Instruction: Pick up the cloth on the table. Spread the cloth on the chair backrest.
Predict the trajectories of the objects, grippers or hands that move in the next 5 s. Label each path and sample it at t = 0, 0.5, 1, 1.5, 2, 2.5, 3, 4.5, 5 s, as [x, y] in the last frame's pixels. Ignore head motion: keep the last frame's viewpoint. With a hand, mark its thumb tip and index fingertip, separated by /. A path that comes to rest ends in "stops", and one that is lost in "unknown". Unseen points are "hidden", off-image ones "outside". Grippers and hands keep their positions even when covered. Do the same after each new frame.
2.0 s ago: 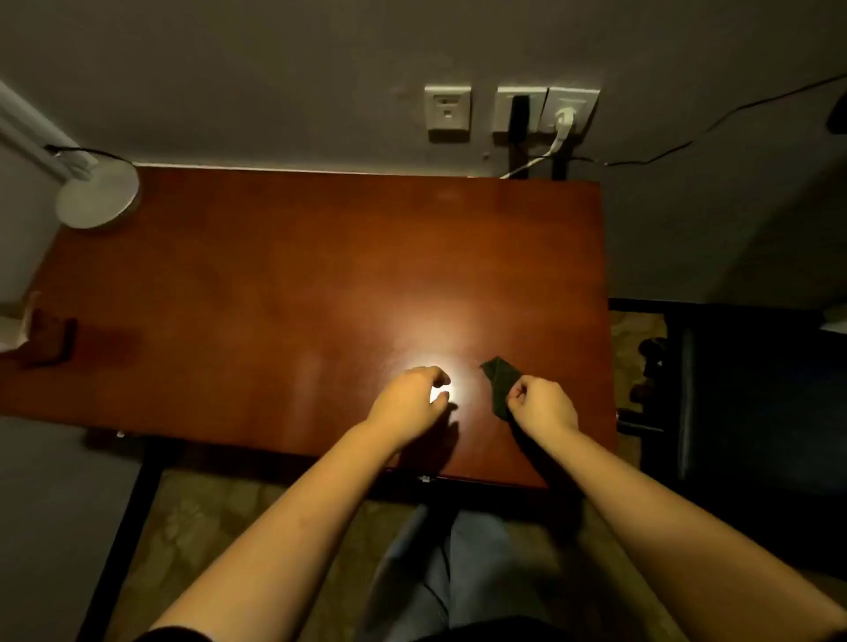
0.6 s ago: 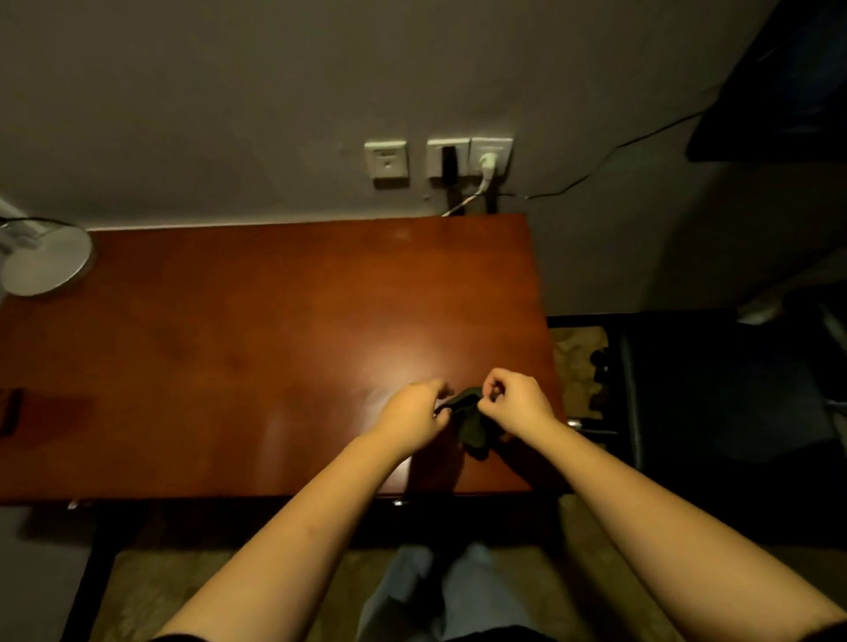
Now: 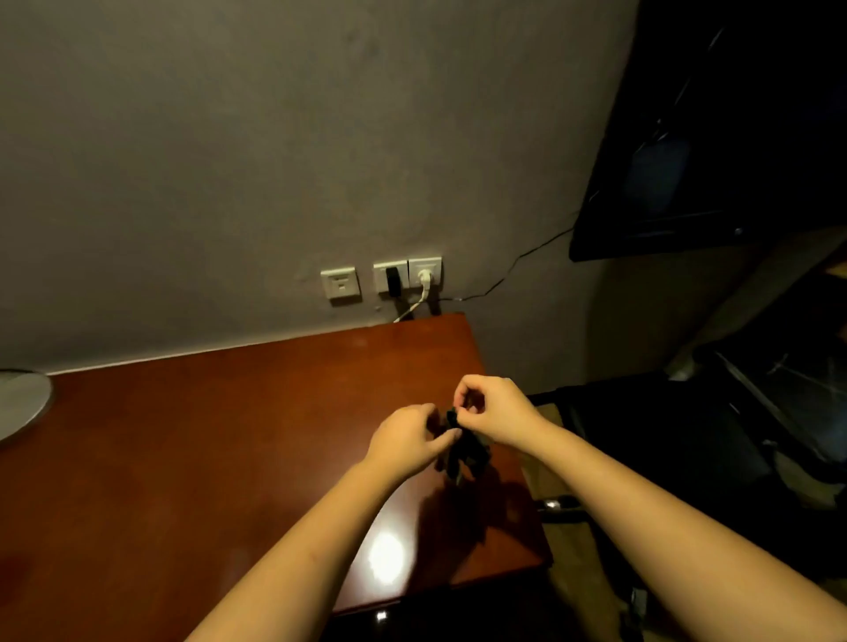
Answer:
dark green cloth: [464, 449] [438, 387] [405, 361] [393, 354] [470, 391] [753, 491] outside outside outside
left hand: [459, 430]/[438, 430] [431, 336]/[428, 330] [384, 289]/[381, 284] [346, 301]/[334, 301] [431, 319]/[418, 316] [714, 403]/[689, 396] outside outside outside
right hand: [460, 414]/[458, 411] [453, 350]/[447, 341] [454, 316]/[446, 308] [461, 322]/[454, 309] [554, 327]/[544, 314] outside outside outside outside

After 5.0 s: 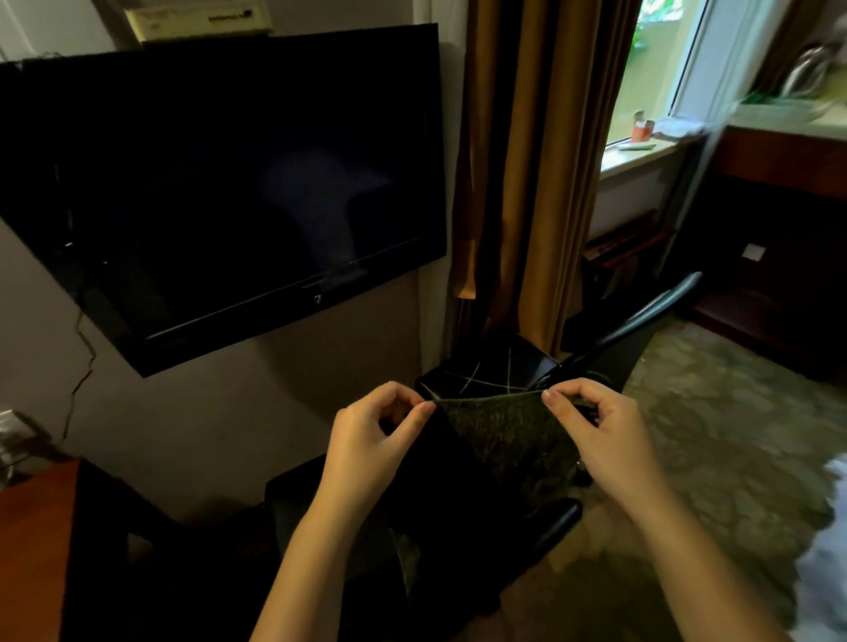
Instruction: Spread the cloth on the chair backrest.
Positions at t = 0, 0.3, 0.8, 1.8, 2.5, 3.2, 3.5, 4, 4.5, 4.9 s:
dark green cloth: [487, 457] [513, 396] [631, 337] [706, 287] [721, 266] [659, 301] [646, 312] [642, 320] stops
left hand: [432, 406]/[430, 415] [462, 357]/[463, 361] [582, 316]/[586, 317] [666, 271]/[671, 270] [683, 256]/[688, 258] [625, 286]/[622, 292] [614, 299]/[611, 304] [597, 294]/[590, 301] [626, 306]/[609, 327] [626, 305]/[622, 324]
right hand: [548, 392]/[539, 399] [558, 344]/[550, 349] [648, 287]/[645, 293] [706, 244]/[707, 250] [718, 231]/[716, 236] [658, 266]/[660, 270] [643, 277]/[645, 283] [636, 278]/[634, 283] [640, 294]/[640, 305] [643, 291]/[646, 303]

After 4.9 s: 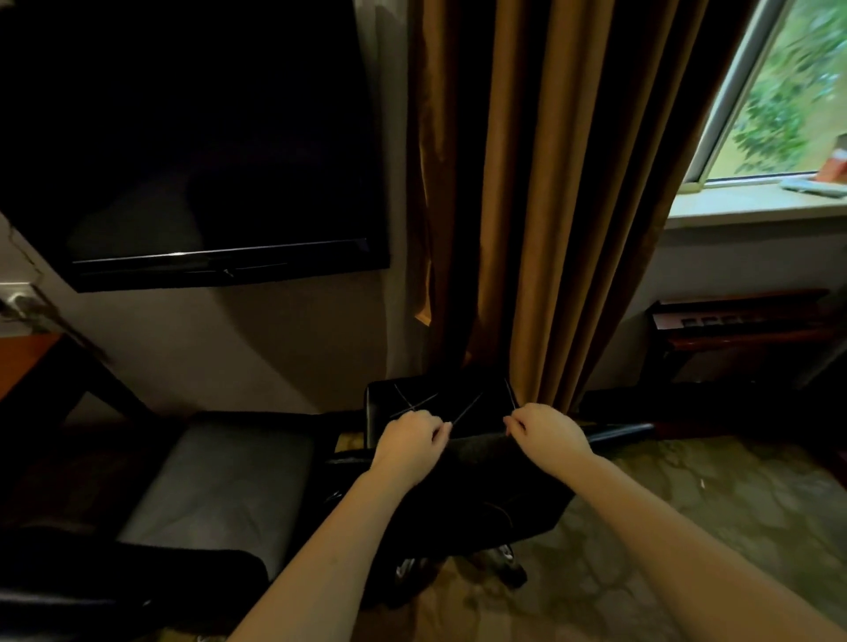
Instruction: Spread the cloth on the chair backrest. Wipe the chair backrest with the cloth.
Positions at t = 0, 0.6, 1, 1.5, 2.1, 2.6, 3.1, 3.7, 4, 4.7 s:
dark green cloth: [476, 457] [486, 462] [487, 467] [486, 464] [516, 548] outside outside outside outside outside
black office chair with crossed stitching: [470, 492] [470, 492] [470, 492] [470, 492] [470, 492] [470, 492] [471, 539] [455, 569] [454, 571] [510, 587]
left hand: [451, 423]/[441, 445] [482, 470]/[454, 454] [486, 472]/[453, 458] [484, 469]/[450, 460] [514, 558]/[463, 549] outside outside outside outside outside
right hand: [505, 415]/[510, 433] [494, 461]/[502, 442] [495, 477]/[508, 447] [491, 475]/[508, 445] [518, 567]/[552, 539] outside outside outside outside outside

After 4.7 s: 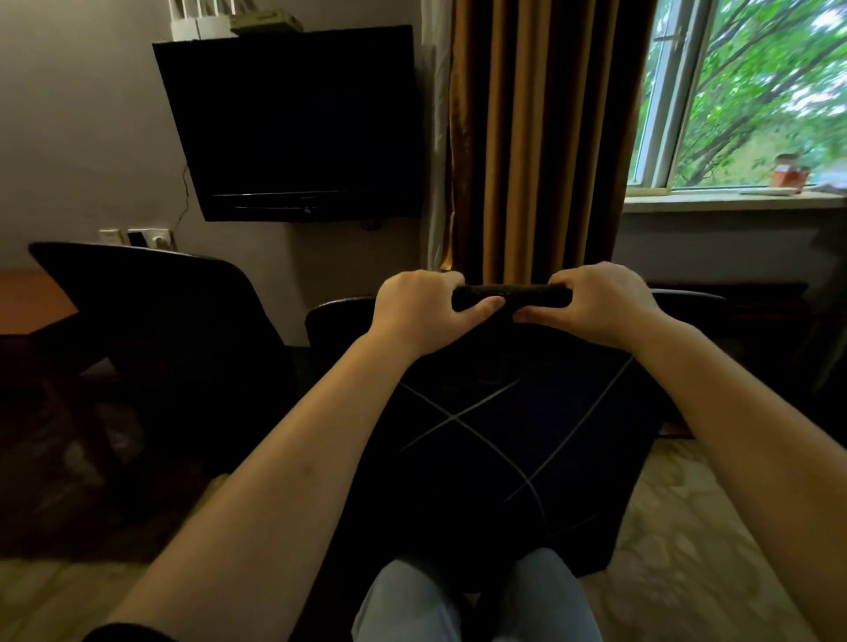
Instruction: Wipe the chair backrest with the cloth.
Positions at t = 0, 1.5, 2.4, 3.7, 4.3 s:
dark green cloth: [511, 299] [606, 321] [586, 314] [554, 309] [552, 311]
left hand: [496, 293]/[453, 300] [392, 266]/[393, 309] [407, 271]/[401, 316] [402, 267]/[402, 314] [412, 272]/[408, 317]
right hand: [518, 312]/[542, 292] [634, 261]/[622, 297] [594, 273]/[591, 289] [463, 270]/[465, 304] [551, 275]/[554, 296]

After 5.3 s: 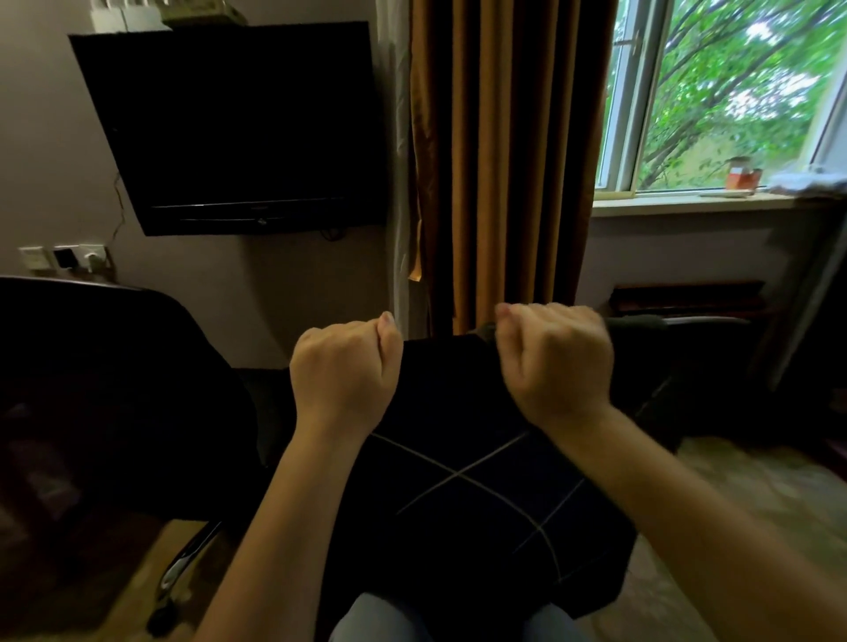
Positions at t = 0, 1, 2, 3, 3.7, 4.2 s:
dark green cloth: [596, 342] [439, 357] [490, 359] [532, 359] [664, 367] [625, 389]
black office chair with crossed stitching: [490, 470] [480, 478] [490, 479] [515, 473] [501, 473] [469, 502]
left hand: [378, 308]/[380, 363] [264, 348]/[310, 387] [321, 329]/[333, 330] [363, 329]/[371, 360] [357, 325]/[365, 350] [303, 331]/[323, 349]
right hand: [508, 301]/[505, 331] [402, 329]/[420, 336] [507, 321]/[499, 316] [423, 342]/[426, 338] [689, 302]/[665, 313] [657, 320]/[641, 331]

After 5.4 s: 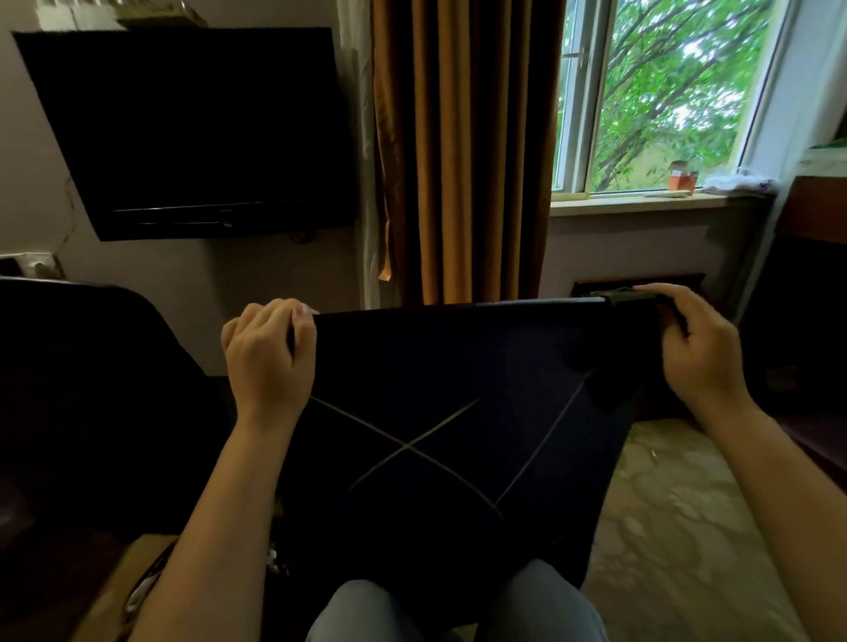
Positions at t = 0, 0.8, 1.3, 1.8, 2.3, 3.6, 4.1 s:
dark green cloth: [635, 331] [520, 375] [661, 343] [632, 364] [640, 381] [544, 384] [562, 335]
black office chair with crossed stitching: [450, 450] [453, 449] [458, 449] [460, 443] stops
left hand: [290, 304]/[307, 324] [296, 306]/[313, 324] [303, 308]/[315, 324] [309, 309]/[323, 325] [319, 309]/[330, 323] [326, 310]/[335, 323] [331, 311]/[342, 324]
right hand: [662, 310]/[640, 287] [538, 336]/[526, 299] [679, 315]/[677, 298] [616, 357]/[636, 332] [634, 359]/[649, 346] [539, 371]/[528, 355] [560, 326]/[555, 303]

